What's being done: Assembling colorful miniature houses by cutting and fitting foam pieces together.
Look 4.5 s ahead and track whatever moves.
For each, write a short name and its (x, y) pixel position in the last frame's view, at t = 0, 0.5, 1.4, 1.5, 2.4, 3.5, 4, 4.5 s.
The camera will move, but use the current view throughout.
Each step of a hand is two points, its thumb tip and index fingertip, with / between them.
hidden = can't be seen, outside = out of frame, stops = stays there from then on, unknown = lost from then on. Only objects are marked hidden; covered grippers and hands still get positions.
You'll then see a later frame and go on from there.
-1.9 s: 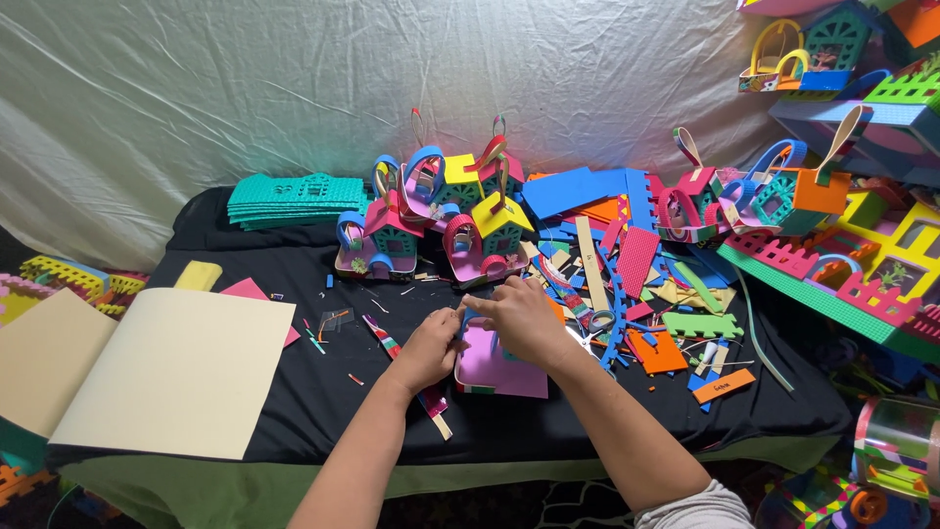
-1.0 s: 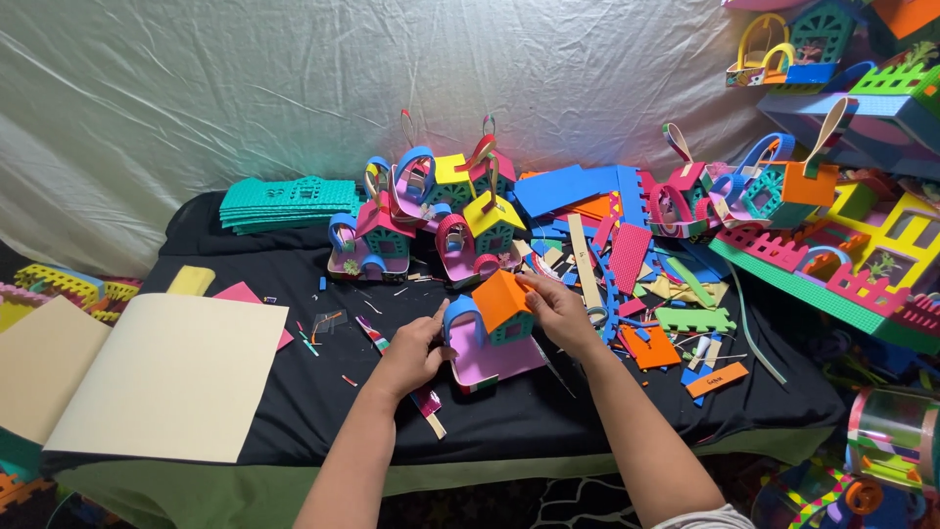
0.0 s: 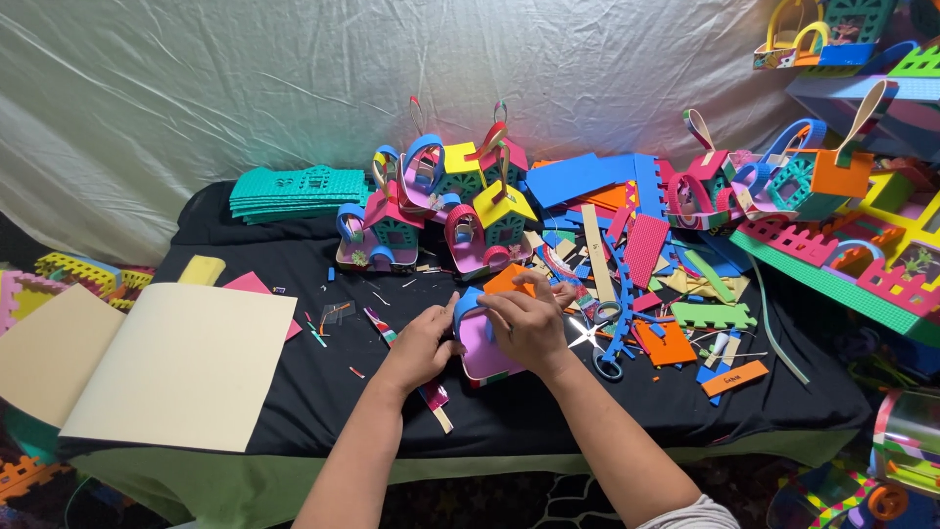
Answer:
orange-roofed foam house on pink base: (492, 332) (492, 335) (504, 328) (504, 327) (509, 332) (448, 302) stops
plain blue foam strip: (468, 301) (471, 302) (475, 302) (475, 301) (582, 286) (494, 363) (490, 373) (485, 376)
left hand: (464, 346)/(457, 292) (463, 334)/(466, 291) (466, 341)/(459, 289) (465, 342)/(458, 290) (465, 343)/(439, 298) (513, 337)/(522, 324) (518, 347)/(529, 346) (515, 353)/(527, 343)
right hand: (486, 306)/(479, 300) (494, 308)/(475, 303) (535, 302)/(530, 278) (530, 304)/(525, 281) (562, 283)/(567, 273) (581, 312)/(581, 307) (604, 374)/(608, 329) (609, 367)/(606, 317)

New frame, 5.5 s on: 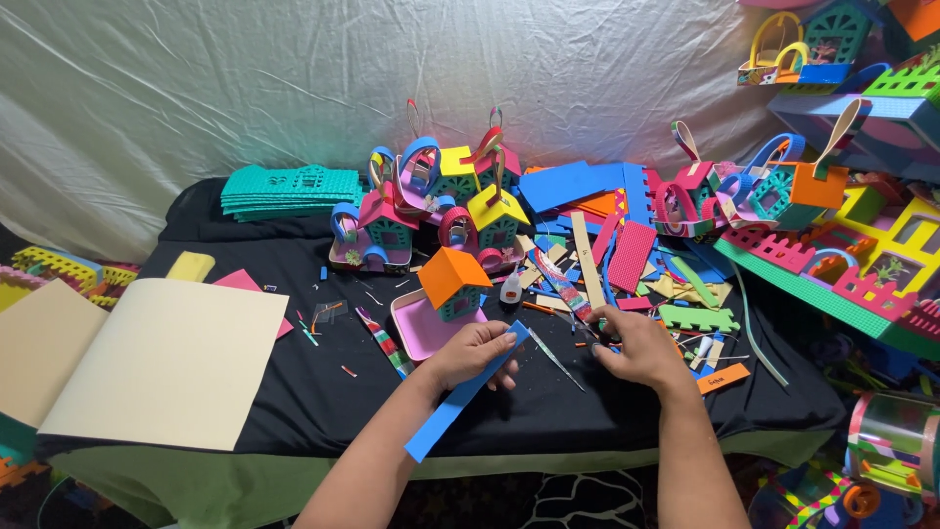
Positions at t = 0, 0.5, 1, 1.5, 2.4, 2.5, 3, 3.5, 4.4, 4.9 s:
plain blue foam strip: (467, 391) (461, 395) (461, 396) (461, 398) (461, 402) (461, 402) (461, 401) (462, 402) (485, 400) (521, 336)
scissors: (598, 335) (545, 358) (544, 359) (545, 362) (549, 361) (549, 361) (549, 359) (551, 360) (597, 341) (597, 341)
left hand: (515, 337)/(524, 345) (516, 339)/(525, 341) (517, 342)/(524, 343) (519, 343)/(526, 346) (522, 352)/(530, 353) (522, 353)/(530, 353) (521, 352)/(528, 352) (523, 352)/(531, 354) (515, 363)/(521, 343) (394, 326)/(384, 337)
right hand: (598, 355)/(589, 323) (535, 384)/(539, 350) (535, 385)/(539, 353) (537, 385)/(540, 361) (538, 386)/(543, 363) (538, 386)/(542, 365) (537, 386)/(543, 367) (535, 384)/(545, 369) (546, 369)/(540, 360) (576, 359)/(575, 348)

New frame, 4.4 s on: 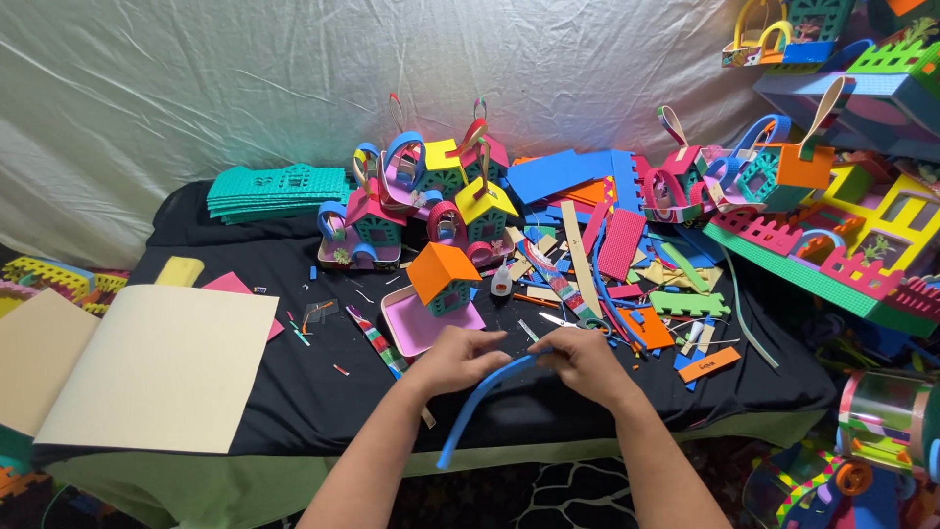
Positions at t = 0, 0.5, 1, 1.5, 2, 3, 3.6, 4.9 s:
orange-roofed foam house on pink base: (436, 298) (432, 302) (418, 297) (444, 299) (473, 289) (433, 316) (433, 316) (444, 298)
plain blue foam strip: (477, 392) (512, 327) (471, 375) (469, 385) stops
multicolored patterned strip: (388, 361) (388, 361) (388, 361) (388, 361) (394, 357) (343, 276) (337, 311) (320, 327)
multicolored patterned strip: (560, 284) (560, 284) (560, 284) (560, 284) (560, 284) (539, 263) (554, 256) (598, 263)
left hand: (506, 355)/(510, 335) (386, 323)/(376, 334) (364, 309)/(360, 303) (389, 296)/(402, 299) (371, 342)/(375, 338) (339, 314)/(330, 304) (302, 329)/(303, 317) (400, 312)/(397, 284)
right hand: (536, 360)/(530, 351) (566, 349)/(566, 338) (550, 363)/(534, 354) (458, 314)/(464, 285) (480, 307)/(483, 279) (540, 276)/(540, 279) (566, 284)/(575, 282) (553, 284)/(550, 281)

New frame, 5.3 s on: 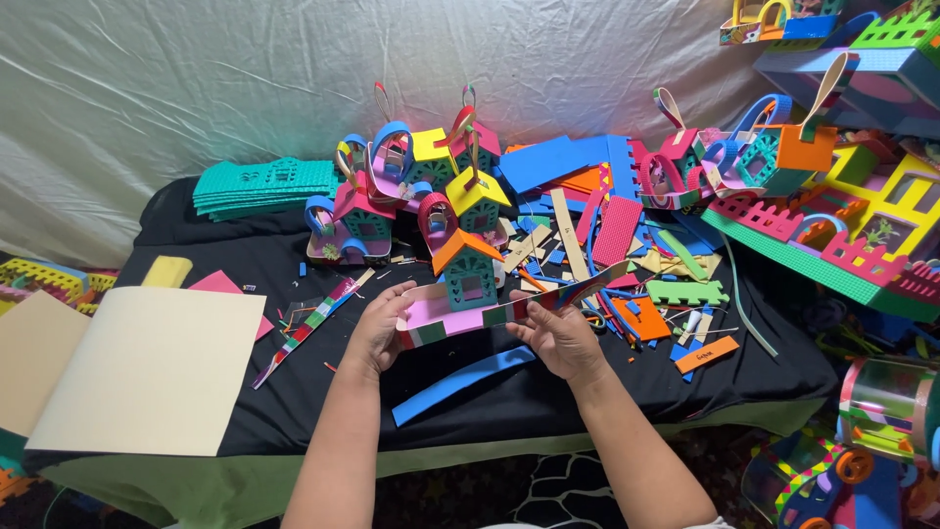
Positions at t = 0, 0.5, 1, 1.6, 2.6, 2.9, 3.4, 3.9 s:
orange-roofed foam house on pink base: (455, 291) (452, 292) (430, 288) (436, 305) stops
plain blue foam strip: (461, 379) (461, 379) (455, 380) (479, 337) (491, 326) stops
multicolored patterned strip: (566, 294) (554, 292) (548, 310) stops
left hand: (411, 299)/(412, 286) (411, 303)/(400, 291) (386, 309)/(380, 288) (392, 327)/(412, 306) (475, 355)/(476, 323) (479, 357)/(479, 325) (485, 360)/(483, 329) (494, 360)/(485, 360)
right hand: (524, 304)/(526, 293) (516, 302)/(524, 308) (511, 326)/(517, 341) (508, 347)/(502, 319) (495, 349)/(496, 318) (491, 347)/(494, 315) (491, 353)/(492, 328) (490, 361)/(488, 345)

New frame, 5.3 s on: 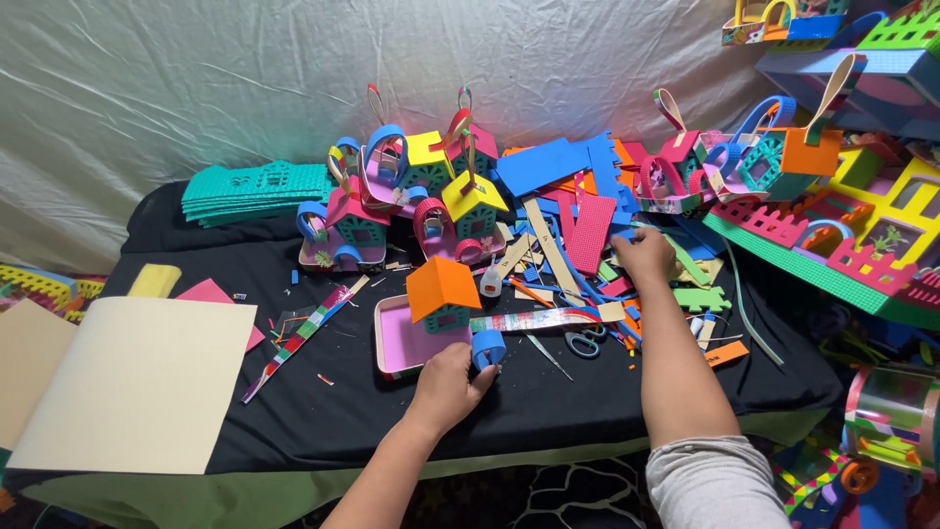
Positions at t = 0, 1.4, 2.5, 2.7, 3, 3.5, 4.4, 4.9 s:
plain blue foam strip: (488, 342) (486, 344) (513, 337) (534, 325) (542, 329) (543, 328) (551, 319) (524, 297)
long blue notched foam piece: (611, 184) (600, 226) (624, 163) (619, 167) (609, 169) (598, 178) (600, 232) (600, 232)
left hand: (492, 369)/(478, 369) (489, 368)/(474, 373) (520, 373)/(496, 367) (535, 361)/(509, 348) (533, 362)/(515, 341) (540, 350)/(510, 348) (519, 332)/(516, 327) (515, 340)/(505, 312)
right hand: (613, 238)/(630, 237) (647, 215)/(646, 224) (634, 224)/(644, 213) (632, 225)/(641, 215) (625, 227)/(633, 217) (618, 230)/(623, 220) (564, 343)/(555, 323) (542, 311)/(531, 291)

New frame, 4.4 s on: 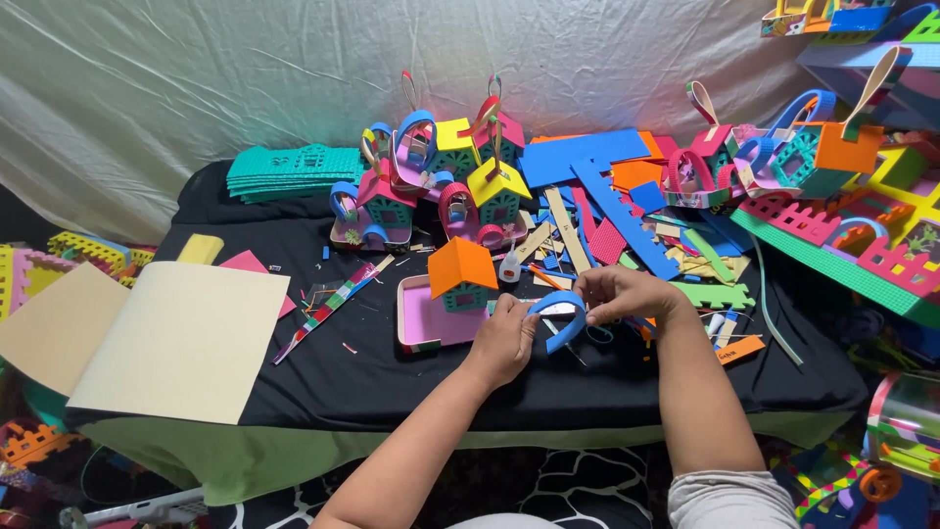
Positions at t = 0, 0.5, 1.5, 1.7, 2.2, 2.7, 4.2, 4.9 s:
plain blue foam strip: (568, 304) (544, 280) (406, 280) (408, 280) (409, 276) (411, 275) (420, 284) (526, 336)
long blue notched foam piece: (624, 219) (624, 219) (624, 219) (624, 219) (624, 219) (624, 219) (612, 198) (612, 208)
left hand: (536, 315)/(534, 310) (532, 321)/(524, 294) (410, 311)/(404, 291) (411, 312)/(406, 297) (409, 310)/(404, 293) (413, 310)/(405, 302) (409, 323)/(410, 315) (484, 348)/(488, 332)
right hand: (580, 327)/(572, 308) (560, 294)/(550, 275) (424, 296)/(423, 270) (423, 289)/(419, 268) (422, 282)/(418, 264) (421, 279)/(421, 254) (623, 236)/(639, 215) (631, 248)/(650, 223)

